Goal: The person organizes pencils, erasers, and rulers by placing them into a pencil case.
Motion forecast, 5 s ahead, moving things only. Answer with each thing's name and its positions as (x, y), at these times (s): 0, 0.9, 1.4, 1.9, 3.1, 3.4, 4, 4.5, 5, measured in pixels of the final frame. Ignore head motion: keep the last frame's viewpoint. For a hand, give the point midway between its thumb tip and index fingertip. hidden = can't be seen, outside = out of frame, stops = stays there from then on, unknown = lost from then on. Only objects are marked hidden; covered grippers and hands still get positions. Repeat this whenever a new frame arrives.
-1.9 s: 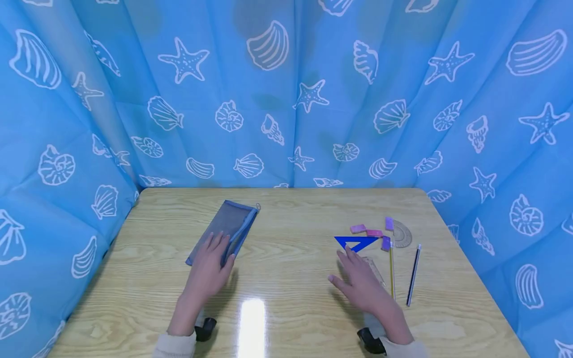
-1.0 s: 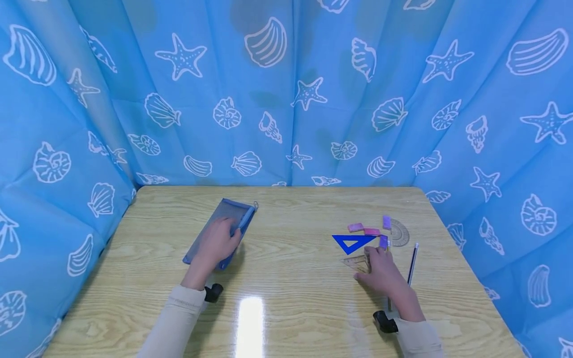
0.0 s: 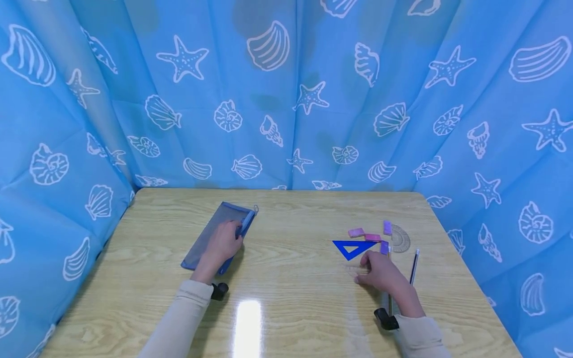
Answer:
blue mesh pencil case: (223, 232) (225, 235) (230, 236) (232, 236) (241, 241) (242, 241) (243, 241) stops
clear triangle ruler: (359, 271) (358, 273) (357, 272) (355, 273) (342, 265) (334, 258) (319, 250) (307, 243) (298, 241)
left hand: (248, 228) (240, 221) (235, 221) (235, 222) (245, 228) stops
right hand: (361, 269) (358, 267) (358, 266) (356, 266) (343, 250) (337, 245) (322, 238) (311, 229) (303, 226)

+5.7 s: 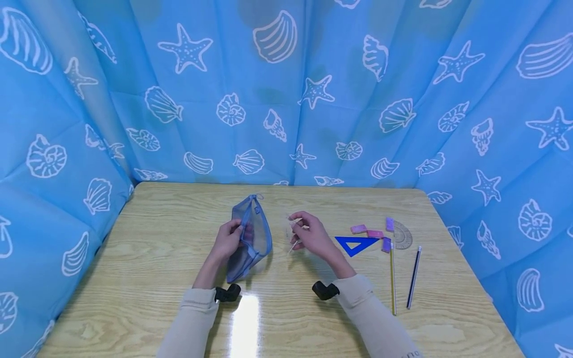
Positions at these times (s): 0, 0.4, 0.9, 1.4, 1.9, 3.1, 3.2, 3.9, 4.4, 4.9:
clear triangle ruler: (290, 234) (282, 229) (272, 227) (266, 228) (263, 230) hidden hidden hidden hidden hidden
right hand: (294, 220) (288, 217) (281, 215) (275, 210) (275, 213) (303, 227) (310, 229) (351, 240) stops

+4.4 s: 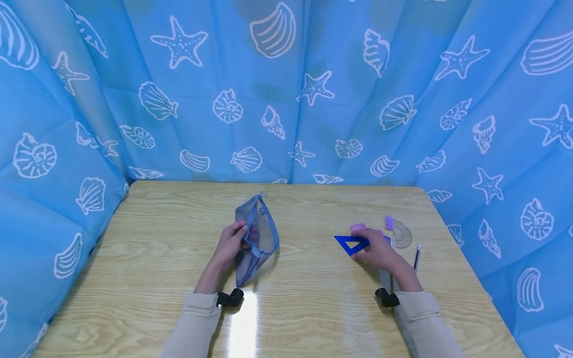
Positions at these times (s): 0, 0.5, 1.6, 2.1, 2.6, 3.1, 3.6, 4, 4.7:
blue triangle ruler: (353, 243) (353, 244) (353, 247) (353, 246) (354, 246) (353, 246) (348, 243) (334, 242) (314, 234)
right hand: (353, 242) (352, 242) (352, 243) (352, 245) (352, 244) (353, 241) (348, 239) (336, 236) (321, 223)

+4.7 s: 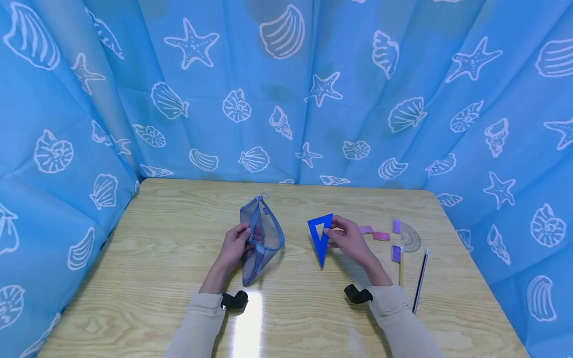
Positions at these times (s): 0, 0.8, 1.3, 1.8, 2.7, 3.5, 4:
blue triangle ruler: (320, 235) (305, 233) (292, 222) (281, 220) (273, 220) (271, 221) (268, 223)
right hand: (327, 224) (313, 218) (299, 210) (287, 207) (278, 206) stops

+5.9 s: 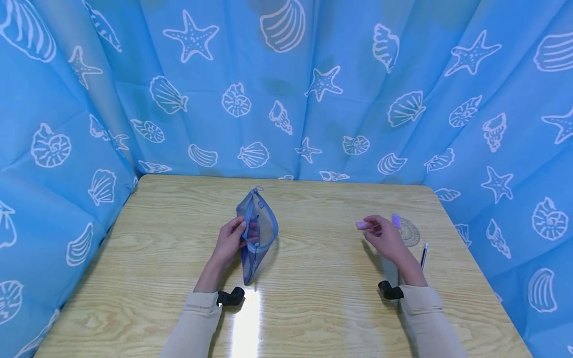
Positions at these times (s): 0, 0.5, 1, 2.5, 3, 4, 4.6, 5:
light pink eraser: (363, 225) (363, 225) (363, 224) (351, 224) (344, 228) (328, 231) (314, 236) (302, 235)
right hand: (366, 224) (370, 221) (364, 221) (354, 225) (348, 229) (330, 231) (317, 235) (306, 234)

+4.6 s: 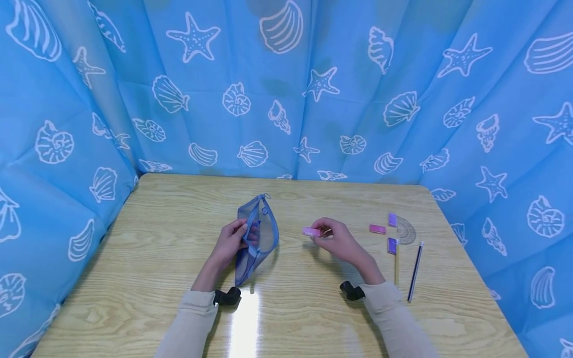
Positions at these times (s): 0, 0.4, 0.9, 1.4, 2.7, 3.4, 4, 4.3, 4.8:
light pink eraser: (312, 232) (301, 231) (287, 229) (277, 229) (265, 244) (255, 248) (256, 248) (257, 248) hidden
right hand: (314, 232) (304, 231) (292, 229) (283, 229) (275, 231) (324, 229) (363, 232) (373, 231) (382, 224)

